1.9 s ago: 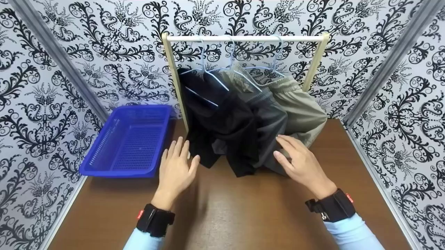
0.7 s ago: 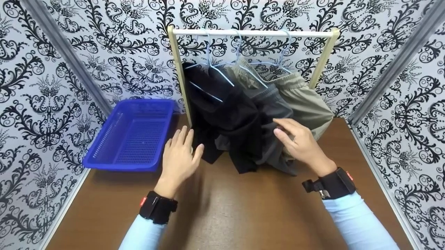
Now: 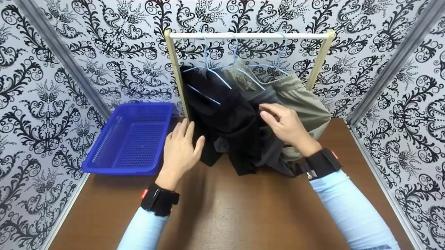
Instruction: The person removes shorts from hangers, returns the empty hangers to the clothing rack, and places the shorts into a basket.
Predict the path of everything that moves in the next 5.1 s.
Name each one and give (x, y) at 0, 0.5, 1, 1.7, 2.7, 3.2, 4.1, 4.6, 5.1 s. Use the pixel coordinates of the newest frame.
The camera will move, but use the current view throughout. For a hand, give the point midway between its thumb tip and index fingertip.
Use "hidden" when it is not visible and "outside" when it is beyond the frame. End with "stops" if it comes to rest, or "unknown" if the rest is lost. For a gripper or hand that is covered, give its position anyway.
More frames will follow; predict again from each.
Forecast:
black shorts: (223, 122) (223, 122) (223, 122) (224, 121) (228, 116) (231, 119) (237, 129) (238, 135) (237, 141)
light blue wire hanger: (206, 83) (206, 83) (206, 83) (206, 82) (214, 74) (222, 78) (234, 98) (236, 110) (234, 122)
right hand: (263, 111) (251, 107) (243, 104) (245, 107) (259, 94) (268, 100) (285, 120) (286, 130) (284, 140)

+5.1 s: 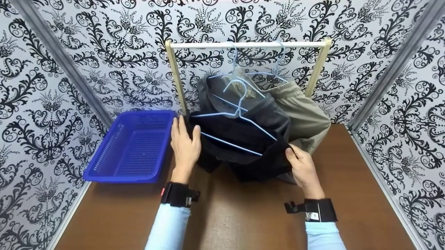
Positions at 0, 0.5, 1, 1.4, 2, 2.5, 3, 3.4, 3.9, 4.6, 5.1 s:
black shorts: (238, 148) (237, 154) (239, 154) (243, 156) (240, 157) (238, 157) stops
light blue wire hanger: (234, 129) (232, 140) (235, 142) (244, 143) (241, 146) (238, 148) (235, 150) (238, 153) stops
left hand: (190, 123) (187, 128) (193, 134) (197, 135) (190, 138) (186, 139) (181, 142) (181, 144) (182, 150) (181, 153) (184, 149)
right hand: (284, 147) (284, 156) (288, 157) (295, 157) (292, 157) (290, 159) (286, 161) (288, 163) (289, 165) stops

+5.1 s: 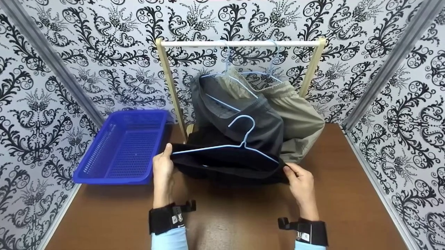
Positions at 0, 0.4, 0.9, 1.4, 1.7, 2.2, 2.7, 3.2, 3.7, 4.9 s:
black shorts: (228, 160) (228, 159) (227, 161) (229, 161) (231, 161) (232, 163) (232, 167) (229, 171) stops
light blue wire hanger: (232, 158) (233, 156) (231, 150) (229, 148) (230, 148) (229, 148) (230, 147) (228, 149) (225, 154) (223, 160)
left hand: (176, 150) (174, 148) (172, 147) (180, 145) (183, 147) (190, 149) (194, 150) (195, 147) (211, 144) (214, 150)
right hand: (285, 168) (285, 168) (282, 166) (281, 165) (281, 165) (280, 165) (279, 166) (277, 167) stops

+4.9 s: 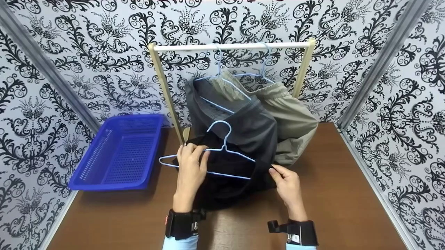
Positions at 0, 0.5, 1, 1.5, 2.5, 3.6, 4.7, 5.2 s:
right hand: (271, 169) (271, 168) (272, 168) (273, 168) (280, 173) (279, 180) (283, 172) (271, 178)

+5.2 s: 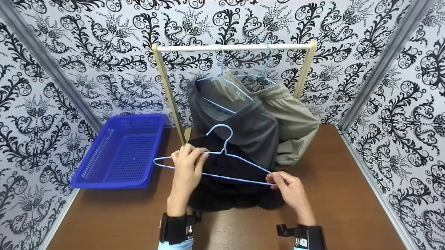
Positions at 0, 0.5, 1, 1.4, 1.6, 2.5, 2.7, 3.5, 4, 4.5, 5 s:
light blue wire hanger: (220, 165) (222, 166) (224, 164) (226, 160) (228, 159) (232, 148) (233, 147) (238, 136) (239, 128) (237, 120) (235, 106)
left hand: (210, 155) (211, 156) (210, 152) (206, 151) (205, 149) (197, 150) (195, 150) (192, 151) (193, 151) (195, 150) (197, 151)
right hand: (272, 178) (270, 180) (273, 180) (275, 178) (276, 178) (279, 173) (280, 171) (285, 162) (289, 152) (289, 142) (288, 129)

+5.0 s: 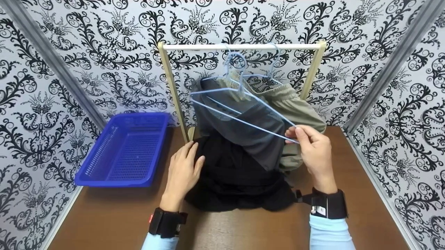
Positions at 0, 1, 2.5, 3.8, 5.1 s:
light blue wire hanger: (241, 106) (233, 89) (218, 86) (210, 98) (210, 98)
left hand: (201, 151) (204, 151) (205, 155) (204, 151) (219, 172)
right hand: (294, 131) (284, 107) (265, 100) (258, 124) (270, 167)

